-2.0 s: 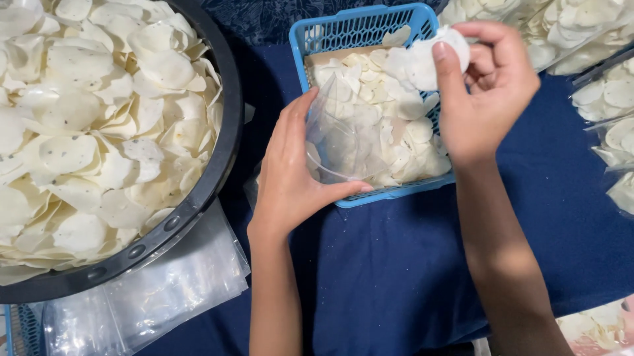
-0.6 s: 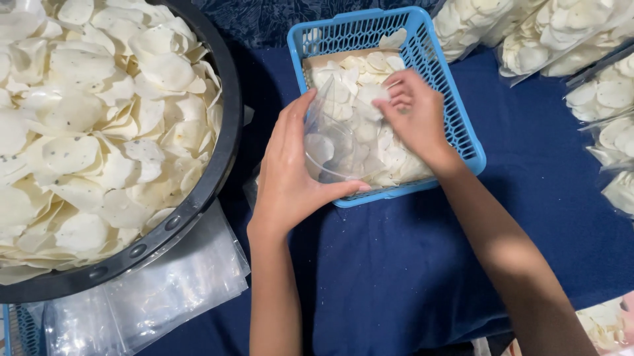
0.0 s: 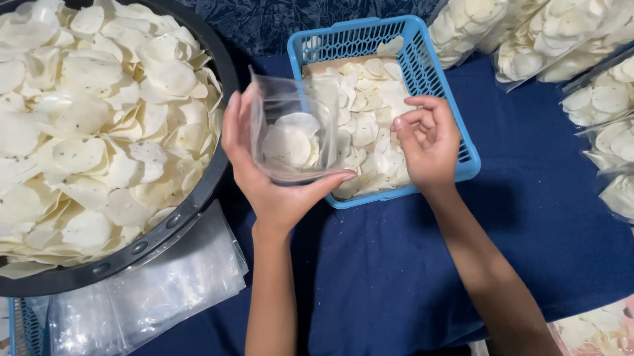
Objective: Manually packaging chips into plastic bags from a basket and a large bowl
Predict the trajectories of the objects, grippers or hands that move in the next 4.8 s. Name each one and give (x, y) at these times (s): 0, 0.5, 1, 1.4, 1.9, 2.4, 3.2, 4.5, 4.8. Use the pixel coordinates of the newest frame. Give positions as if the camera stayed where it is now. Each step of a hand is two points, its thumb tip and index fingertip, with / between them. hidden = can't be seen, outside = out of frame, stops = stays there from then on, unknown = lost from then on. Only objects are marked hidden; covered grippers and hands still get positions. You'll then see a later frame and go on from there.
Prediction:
clear plastic zip bag: (294, 131) (280, 181) (269, 187) (269, 164) (287, 157) (307, 149) stops
few white chips: hidden hidden hidden hidden (348, 116) (378, 57) hidden hidden hidden
left hand: (353, 169)/(235, 103) (332, 187)/(251, 148) (337, 189)/(254, 157) (336, 184)/(239, 163) (345, 188)/(255, 154) (346, 193)/(265, 146) (341, 200)/(265, 144) (333, 187)/(267, 149) (333, 188)/(266, 148)
right hand: (397, 124)/(408, 103) (378, 142)/(386, 123) (375, 148)/(383, 130) (373, 129)/(369, 122) (357, 117)/(355, 118) (392, 62)/(394, 49) (366, 144)/(367, 128) (359, 142)/(344, 121) (361, 135)/(369, 126)

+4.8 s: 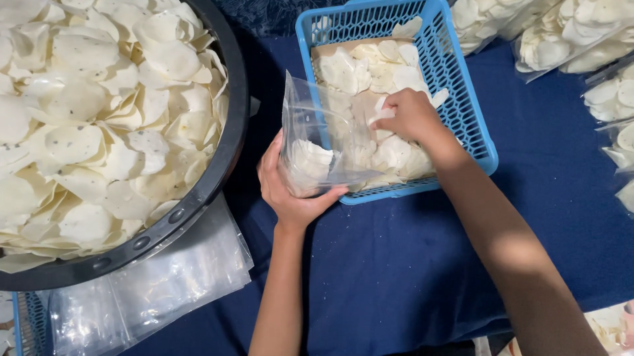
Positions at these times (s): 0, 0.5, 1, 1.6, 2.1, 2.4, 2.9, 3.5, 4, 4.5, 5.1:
clear plastic zip bag: (321, 140) (328, 141) (324, 136) (324, 138) (324, 136) (325, 136) (326, 135) (325, 136) (319, 143) (308, 150) (316, 148)
round white chip: hidden hidden hidden hidden hidden hidden hidden (384, 113) (346, 121) hidden hidden
left hand: (352, 185)/(282, 141) (353, 181)/(284, 138) (352, 183)/(280, 137) (353, 183)/(283, 139) (353, 182)/(282, 138) (352, 181)/(282, 139) (353, 176)/(282, 139) (354, 180)/(284, 139) (360, 187)/(282, 135) (355, 182)/(261, 151) (363, 194)/(269, 145)
right hand: (377, 127)/(385, 117) (368, 62)/(361, 71) (360, 116)/(348, 96) (403, 109)/(390, 98) (383, 138)/(376, 131) (391, 105)/(385, 95) (383, 80)/(369, 69) (382, 117)/(371, 85) (355, 100)/(345, 59) (391, 113)/(390, 83) (362, 110)/(351, 93)

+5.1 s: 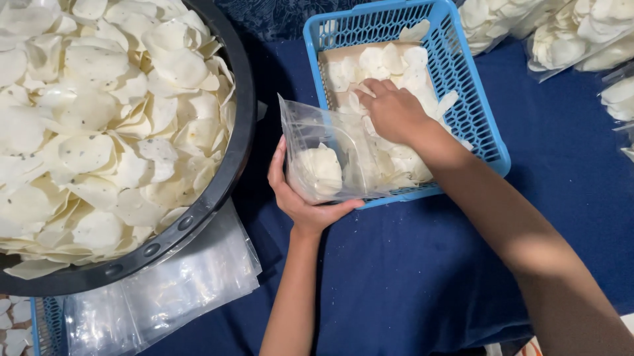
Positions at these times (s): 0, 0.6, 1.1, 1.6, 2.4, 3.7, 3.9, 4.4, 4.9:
clear plastic zip bag: (325, 152) (330, 149) (335, 147) (325, 143) (333, 142) stops
few white chips: hidden hidden hidden hidden hidden (383, 104) (354, 116) hidden hidden
left hand: (372, 198)/(278, 150) (367, 191)/(280, 148) (369, 187)/(289, 148) (359, 181)/(286, 146) (364, 183)/(291, 145) (365, 180)/(287, 140) (364, 179)/(286, 141) (365, 187)/(277, 146) (366, 185)/(285, 141)
right hand: (370, 111)/(358, 95) (379, 92)/(390, 99) (359, 118)/(347, 110) (351, 128)/(341, 116) (403, 64)/(402, 23) (399, 90)/(389, 100) (359, 102)/(357, 105) (376, 159)/(377, 136) (383, 105)/(391, 100)

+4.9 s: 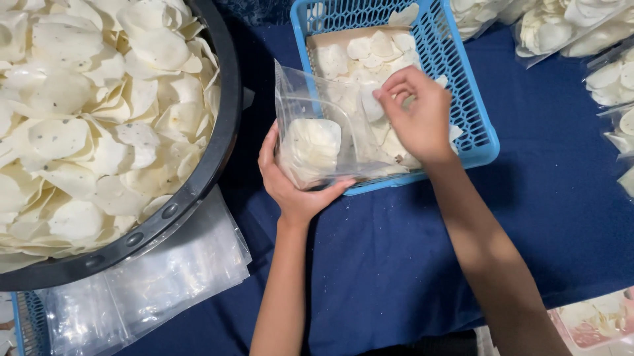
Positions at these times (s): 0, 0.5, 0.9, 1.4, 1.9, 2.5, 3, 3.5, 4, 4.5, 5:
right hand: (375, 92)/(383, 87) (385, 77)/(387, 67) (368, 153)/(372, 132) (374, 113)/(368, 114) (363, 144)/(368, 138) (354, 133)/(369, 137) (434, 339)/(411, 339) (354, 156)/(351, 116) (378, 96)/(382, 93) (359, 81)/(359, 53) (396, 115)/(394, 109)

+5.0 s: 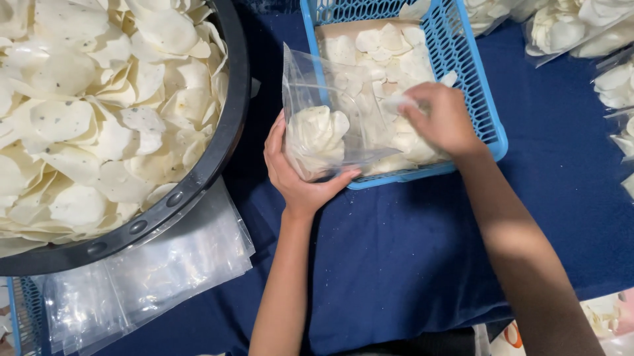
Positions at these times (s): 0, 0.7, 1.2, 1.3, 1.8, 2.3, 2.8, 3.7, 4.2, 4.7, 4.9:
clear plastic zip bag: (330, 117) (327, 119) (318, 130) (295, 137) (318, 135) (327, 126) (303, 124) (320, 130) (323, 128) (318, 138) (308, 139)
few white chips: (398, 104) (414, 46) hidden hidden hidden hidden hidden hidden hidden hidden hidden
few white chips: hidden hidden hidden hidden (403, 127) (434, 32) hidden hidden hidden hidden hidden
few white chips: hidden hidden hidden hidden hidden hidden hidden (370, 76) (391, 5) hidden hidden
left hand: (363, 166)/(284, 122) (363, 166)/(283, 121) (357, 165)/(278, 133) (352, 154)/(258, 130) (359, 173)/(272, 133) (360, 170)/(279, 130) (348, 163)/(256, 135) (355, 172)/(276, 130) (361, 176)/(277, 129) (357, 177)/(263, 128) (357, 176)/(266, 126)
right hand: (404, 108)/(402, 102) (421, 52)/(433, 35) (429, 76)/(428, 70) (433, 107)/(429, 101) (406, 133)/(402, 122) (451, 18)/outside (378, 94)/(371, 80) (371, 82)/(371, 67) (403, 10)/outside (350, 150)/(320, 130) (344, 154)/(357, 139)

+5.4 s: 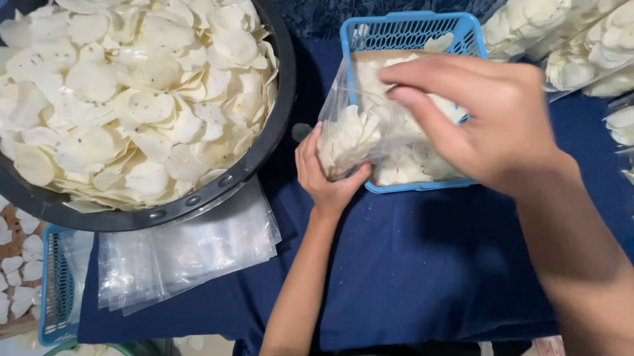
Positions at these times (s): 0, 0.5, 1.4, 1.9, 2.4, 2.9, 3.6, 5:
clear plastic zip bag: (357, 124) (325, 51) (322, 49) stops
large handful of chips: hidden hidden hidden hidden hidden (141, 141) (119, 109) (93, 68)
left hand: (367, 156)/(320, 127) (346, 100)/(294, 78) (337, 108)/(294, 85) (341, 115)/(284, 105) (193, 215)/(62, 225) (92, 127)/(19, 185) (133, 113)/(40, 147) (112, 78)/(7, 57)
right hand: (402, 96)/(391, 77) (444, 208)/(441, 200) (409, 229)/(407, 221) (407, 231)/(405, 223) (277, 160)/(276, 114) (138, 119)/(188, 70) (138, 107)/(214, 67) (117, 67)/(114, 33)

